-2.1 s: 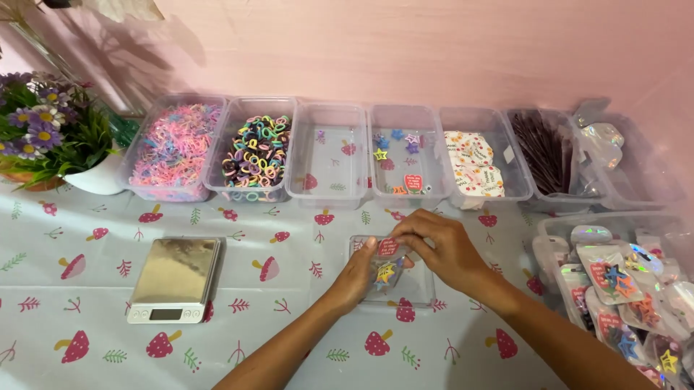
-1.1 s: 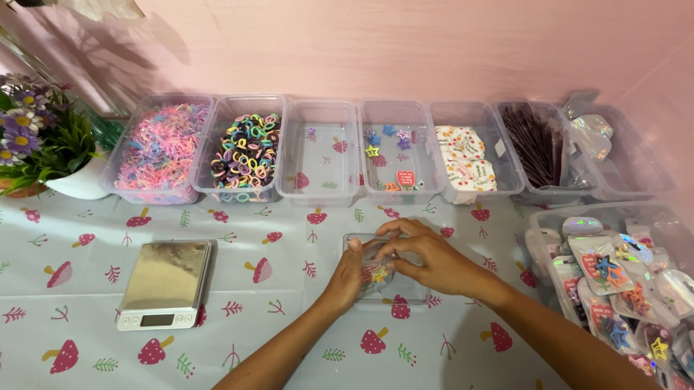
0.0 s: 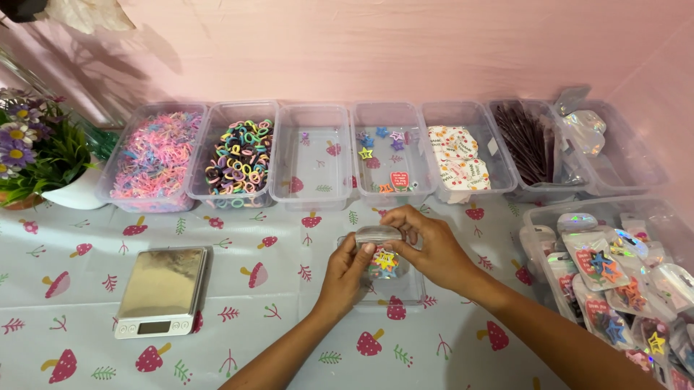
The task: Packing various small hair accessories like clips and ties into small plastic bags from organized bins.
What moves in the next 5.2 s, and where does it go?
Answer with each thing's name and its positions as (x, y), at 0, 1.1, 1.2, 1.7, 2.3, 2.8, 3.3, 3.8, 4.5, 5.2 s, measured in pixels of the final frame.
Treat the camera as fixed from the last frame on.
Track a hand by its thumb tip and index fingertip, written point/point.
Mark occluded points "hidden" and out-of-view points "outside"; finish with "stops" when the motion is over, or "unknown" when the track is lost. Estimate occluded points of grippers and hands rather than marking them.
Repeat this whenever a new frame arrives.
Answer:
clear holographic pouch with star clips: (381, 255) (377, 258) (377, 256) (588, 247) (597, 283) stops
small red printed card: hidden hidden hidden (569, 251) (585, 286) stops
clear holographic pouch: hidden hidden hidden hidden hidden (584, 162) (601, 128) (380, 237) (384, 263) (385, 249)
left hand: (367, 244)/(380, 238) (370, 250)/(374, 243) (366, 245)/(371, 229) (370, 245)/(372, 229) (368, 250)/(372, 243) (342, 262)/(347, 260) (363, 257)/(371, 254) (371, 244)/(368, 223) (399, 271)/(385, 218) (384, 245)/(391, 222)
right hand: (387, 244)/(380, 219) (377, 251)/(372, 240) (381, 243)/(374, 232) (612, 189)/(596, 185) (630, 159)/(613, 158) (585, 183)/(585, 154) (628, 127)/(619, 107) (406, 234)/(407, 227) (387, 259)/(388, 252) (399, 242)/(390, 236)

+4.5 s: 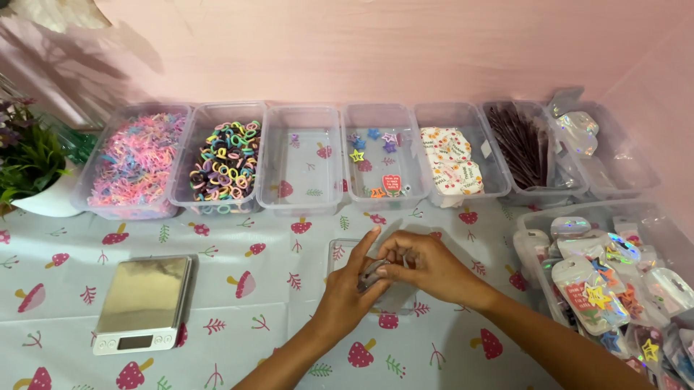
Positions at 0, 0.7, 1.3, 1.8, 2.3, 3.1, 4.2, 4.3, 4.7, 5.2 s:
clear holographic pouch: (374, 275) (375, 263) (381, 267) (372, 274) (371, 278) (355, 264) (353, 262) (356, 261) (379, 268) (382, 266)
small red printed card: (391, 183) (391, 183) (391, 183) (391, 183) (391, 183) (391, 183) (394, 177) (395, 177) (388, 244) (415, 221)
left hand: (390, 283)/(375, 228) (373, 258)/(381, 233) (368, 263)/(379, 249) (369, 259)/(368, 250) (360, 260)/(395, 272) (336, 256)/(379, 254) (332, 239)/(379, 245) (338, 242)/(381, 244) (362, 248)/(403, 250) (362, 250)/(404, 252)
right hand: (377, 271)/(378, 264) (389, 255)/(379, 249) (394, 243)/(394, 247) (383, 264)/(381, 259) (380, 269)/(382, 269) (401, 216)/(391, 209) (394, 173)/(394, 178) (398, 178)/(399, 178) (405, 239)/(396, 229) (421, 224)/(402, 213)

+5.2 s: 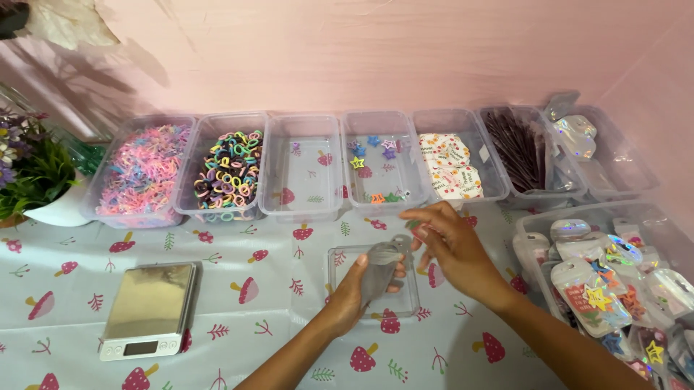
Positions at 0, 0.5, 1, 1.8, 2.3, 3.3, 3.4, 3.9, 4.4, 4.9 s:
clear holographic pouch: (382, 269) (380, 274) (379, 275) (372, 277) (372, 269) (338, 252) stops
small red printed card: (413, 224) (395, 244) (388, 254) (373, 282) (367, 277) (338, 256) stops
orange star hair clip: (377, 198) (377, 198) (377, 198) (377, 198) (377, 198) (380, 201) (381, 202) (389, 224) (369, 308) (369, 308)
green star hair clip: (391, 198) (391, 198) (391, 198) (391, 198) (391, 198) hidden hidden (396, 231) (380, 285) (380, 285)
left hand: (362, 253)/(403, 255) (364, 252)/(404, 260) (364, 247)/(402, 260) (361, 254)/(389, 259) (355, 250)/(386, 248) (314, 237)/(354, 230) (313, 236)/(353, 229) (316, 236)/(354, 228) (316, 239)/(354, 233) (318, 239)/(355, 235)
right hand: (419, 227)/(400, 217) (410, 241)/(392, 233) (400, 245)/(391, 243) (382, 275)/(384, 273) (407, 199)/(398, 194) (384, 205)/(379, 202) (388, 203)/(380, 204) (383, 235)/(386, 227) (367, 161)/(365, 153) (359, 178)/(351, 172)

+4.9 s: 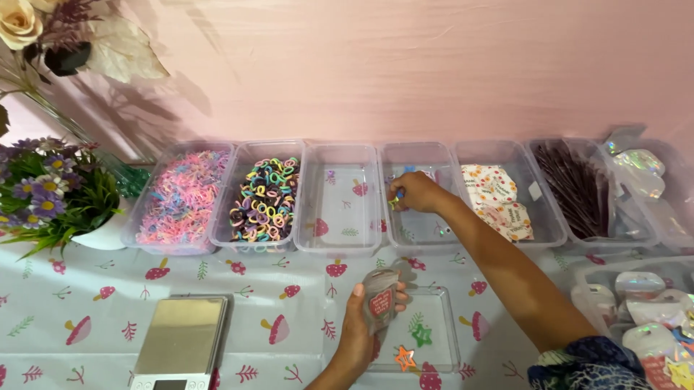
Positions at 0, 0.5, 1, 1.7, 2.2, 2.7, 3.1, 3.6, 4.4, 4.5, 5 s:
clear holographic pouch: (382, 296) (393, 300) (427, 337) (430, 342) (430, 341) (438, 354) (430, 348) (443, 334) stops
small red printed card: (381, 302) (391, 305) (423, 343) hidden hidden (432, 361) (423, 354) (441, 336) (441, 341) (441, 345) (436, 342)
yellow star hair clip: (394, 202) (468, 218) (452, 327) (449, 338) (445, 335) (444, 347) (441, 341) (458, 316) (455, 324) (454, 326) (452, 334)
blue star hair clip: (399, 194) (483, 210) hidden hidden hidden hidden hidden hidden hidden hidden hidden
left hand: (359, 284)/(397, 279) (377, 286)/(409, 280) (416, 317)/(449, 312) (425, 330)/(451, 316) (429, 328)/(448, 318) (439, 324)/(461, 342) (428, 313)/(445, 338) (446, 343)/(458, 339) (439, 330)/(450, 298) (436, 329)/(447, 297) (427, 326)/(440, 291)
right hand: (399, 211)/(390, 204) (473, 217)/(487, 197) (459, 326)/(459, 321) (459, 335)/(453, 335) (457, 329)/(452, 336) (457, 337)/(445, 341) (445, 347)/(437, 332) (466, 325)/(463, 311) (466, 324)/(457, 319) (465, 323)/(455, 319) (460, 325)/(447, 325)

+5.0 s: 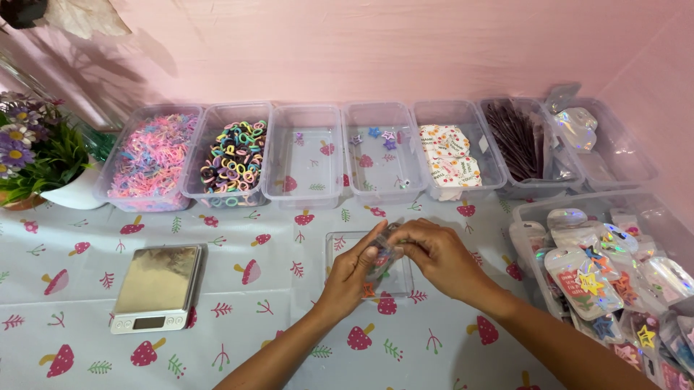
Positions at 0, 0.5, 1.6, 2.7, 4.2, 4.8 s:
clear holographic pouch: (383, 253) (382, 260) (378, 265) (369, 239) (377, 265) (362, 249)
small red printed card: (380, 261) (379, 264) (375, 264) (360, 245) hidden hidden
green star hair clip: hidden hidden hidden (379, 269) (375, 269) (360, 252)
yellow star hair clip: (393, 253) (390, 258) (386, 264) (362, 252) (369, 278) (362, 262)
left hand: (372, 247)/(383, 220) (372, 246)/(387, 225) (365, 240)/(394, 247) (350, 222)/(379, 226) (375, 253)/(395, 229) (350, 235)/(378, 212)
right hand: (399, 246)/(388, 245) (397, 246)/(384, 237) (400, 257)/(383, 234) (397, 239)/(391, 205) (398, 252)/(380, 255) (393, 255)/(376, 242)

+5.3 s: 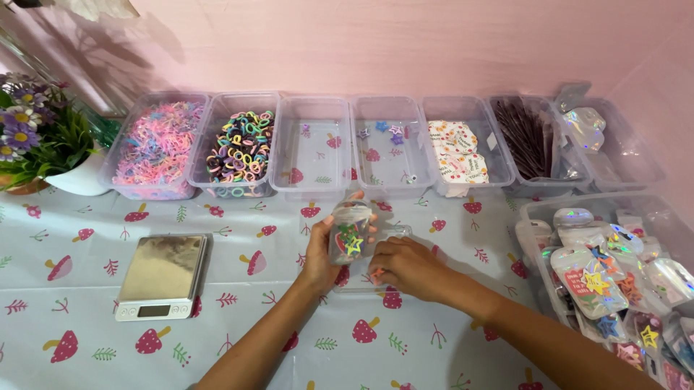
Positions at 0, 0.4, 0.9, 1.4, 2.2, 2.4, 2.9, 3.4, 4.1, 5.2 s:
clear holographic pouch: (349, 233) (374, 246) (385, 261) (380, 260) (384, 266) (386, 267) (396, 275) (389, 262) (387, 264) (393, 256)
small red printed card: (343, 241) hidden hidden hidden (381, 265) (382, 268) (385, 263) (389, 258) (384, 262) (393, 252)
orange star hair clip: (376, 275) (398, 225) hidden hidden (388, 270) (390, 273) (397, 280) (392, 269) (390, 269) hidden
green star hair clip: (348, 233) (369, 251) (380, 268) hidden hidden hidden hidden hidden hidden hidden
yellow star hair clip: (354, 246) (368, 261) (377, 275) (376, 267) (381, 279) (381, 283) (388, 291) (384, 277) (382, 280) (392, 267)
left hand: (332, 216)/(360, 194) (362, 235)/(388, 217) (381, 247)/(402, 226) (380, 239)/(398, 220) (393, 237)/(410, 246) (385, 230)/(409, 259) (409, 252)/(429, 279) (384, 239)/(410, 268) (376, 231)/(404, 245) (392, 245)/(393, 238)
right hand: (377, 281)/(373, 277) (408, 228)/(404, 220) (405, 249)/(383, 256) (399, 256)/(380, 255) (404, 262)/(401, 262) (406, 244)/(393, 245) (407, 273)/(401, 275) (406, 253)/(398, 253) (405, 257)/(395, 253) (405, 246)/(396, 216)

